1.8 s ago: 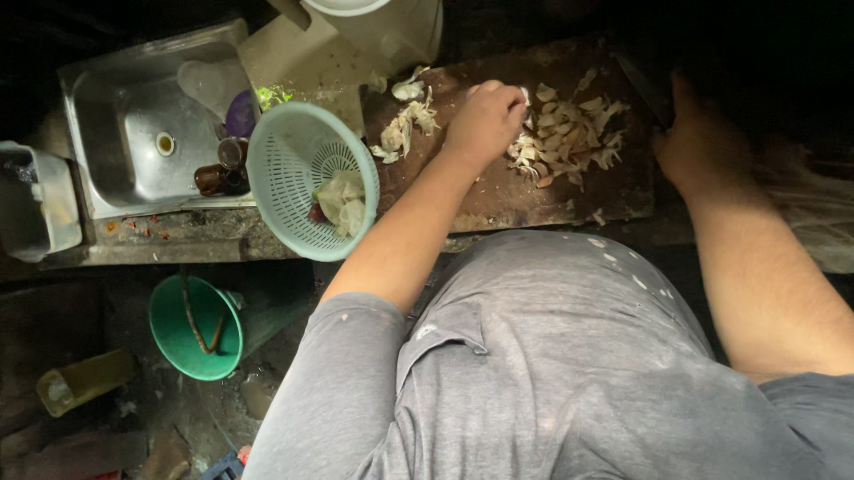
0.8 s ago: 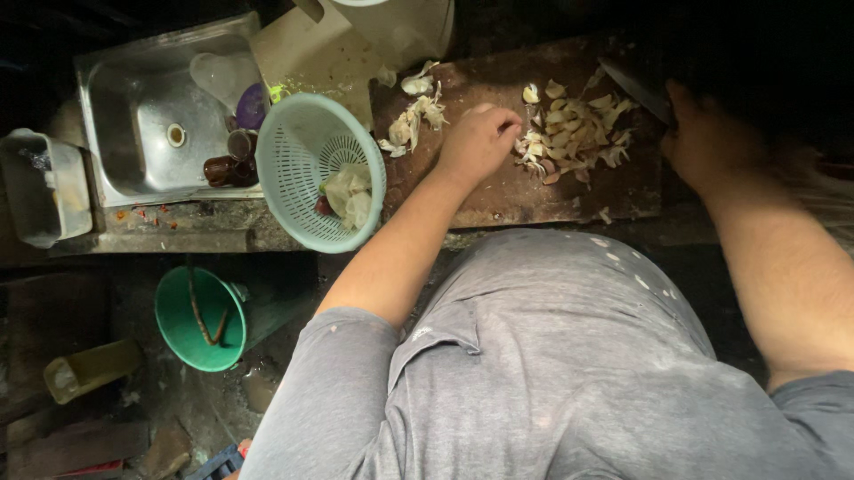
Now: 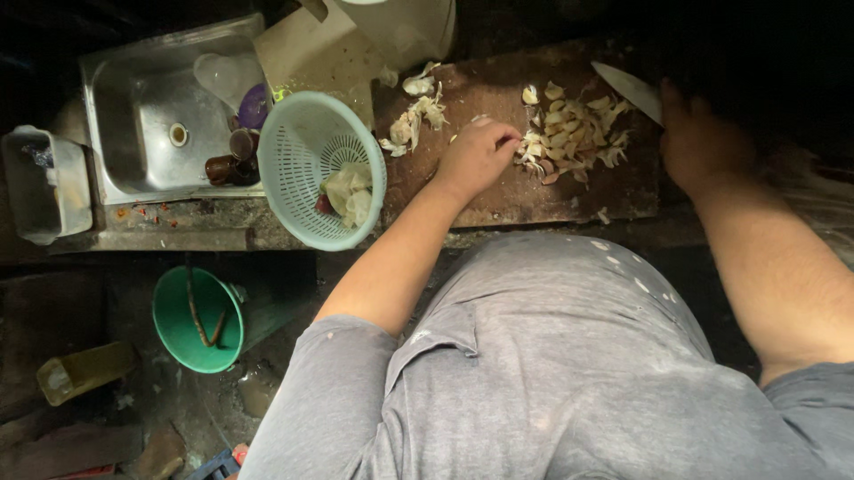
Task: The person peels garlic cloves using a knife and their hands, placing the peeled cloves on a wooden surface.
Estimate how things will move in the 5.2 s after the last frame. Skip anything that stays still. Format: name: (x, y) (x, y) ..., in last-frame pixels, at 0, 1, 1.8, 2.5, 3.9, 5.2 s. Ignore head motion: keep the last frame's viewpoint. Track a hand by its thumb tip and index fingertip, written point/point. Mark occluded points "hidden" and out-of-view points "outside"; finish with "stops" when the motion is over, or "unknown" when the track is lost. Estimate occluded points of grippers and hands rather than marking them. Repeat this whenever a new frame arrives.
blue-handled kitchen knife: (654, 105) (541, 115) (645, 152) (636, 151) (571, 141) (600, 163)
garlic clove: hidden hidden hidden hidden (565, 143) (579, 160)
left hand: (517, 141)/(516, 139) (451, 145)/(448, 138) (539, 141)/(543, 135) (539, 149)/(540, 143) (561, 155)/(559, 136) (571, 170)/(575, 158)
right hand: (665, 137)/(669, 82) (524, 149)/(537, 92) (617, 173)/(628, 140) (615, 175)/(629, 135) (582, 175)/(572, 134) (626, 182)/(576, 170)

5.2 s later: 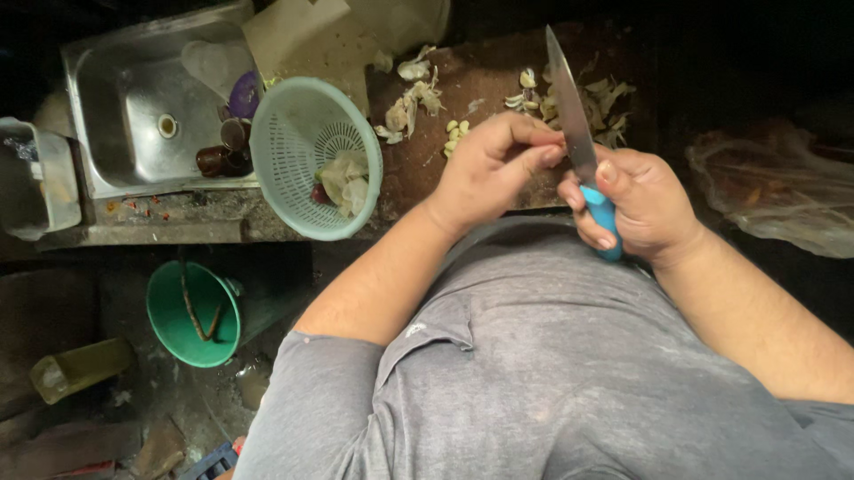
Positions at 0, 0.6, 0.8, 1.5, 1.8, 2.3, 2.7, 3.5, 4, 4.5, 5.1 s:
blue-handled kitchen knife: (582, 147) (580, 141) (566, 140) (578, 134) (562, 142) (566, 139) (563, 142) (571, 135) (574, 148) (599, 146) (622, 151)
garlic clove: (560, 144) (554, 146) (553, 130) (533, 130) (546, 128) (553, 132) (552, 137) hidden hidden hidden hidden
left hand: (552, 154)/(556, 142) (542, 142)/(545, 135) (544, 138)/(542, 116) (535, 138)/(544, 118) (537, 140)/(537, 129) (542, 147)/(542, 136) (540, 150)/(543, 139) (522, 111)/(536, 108) (463, 134)/(455, 135) (510, 157)/(510, 149) (539, 163)/(540, 162)
right hand: (608, 165)/(558, 155) (609, 148)/(553, 158) (583, 156)/(553, 130) (590, 145)/(566, 116) (578, 161)/(559, 116) (581, 159)/(552, 128) (577, 165)/(554, 130) (588, 147)/(553, 121) (570, 137)/(572, 129) (587, 128)/(576, 131) (611, 141)/(607, 125)

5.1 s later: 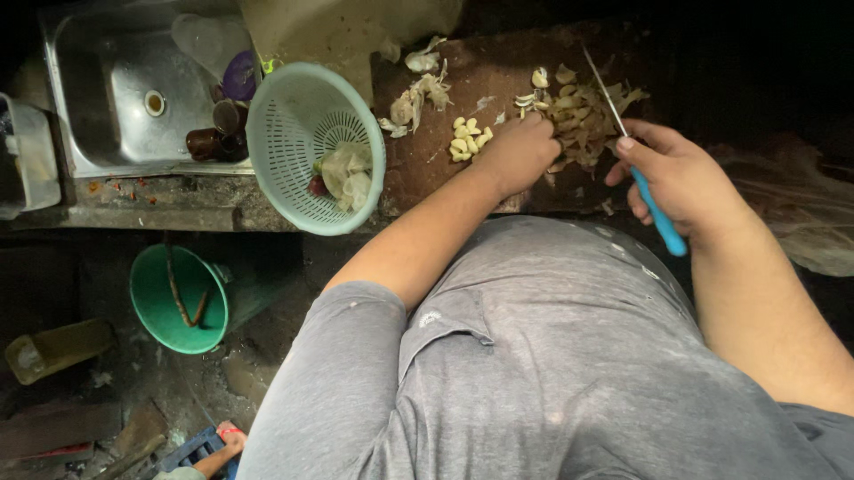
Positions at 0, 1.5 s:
blue-handled kitchen knife: (631, 152) (580, 135)
left hand: (544, 160)/(545, 159) (558, 137)/(559, 122)
right hand: (621, 142)/(617, 125) (586, 154)/(572, 114)

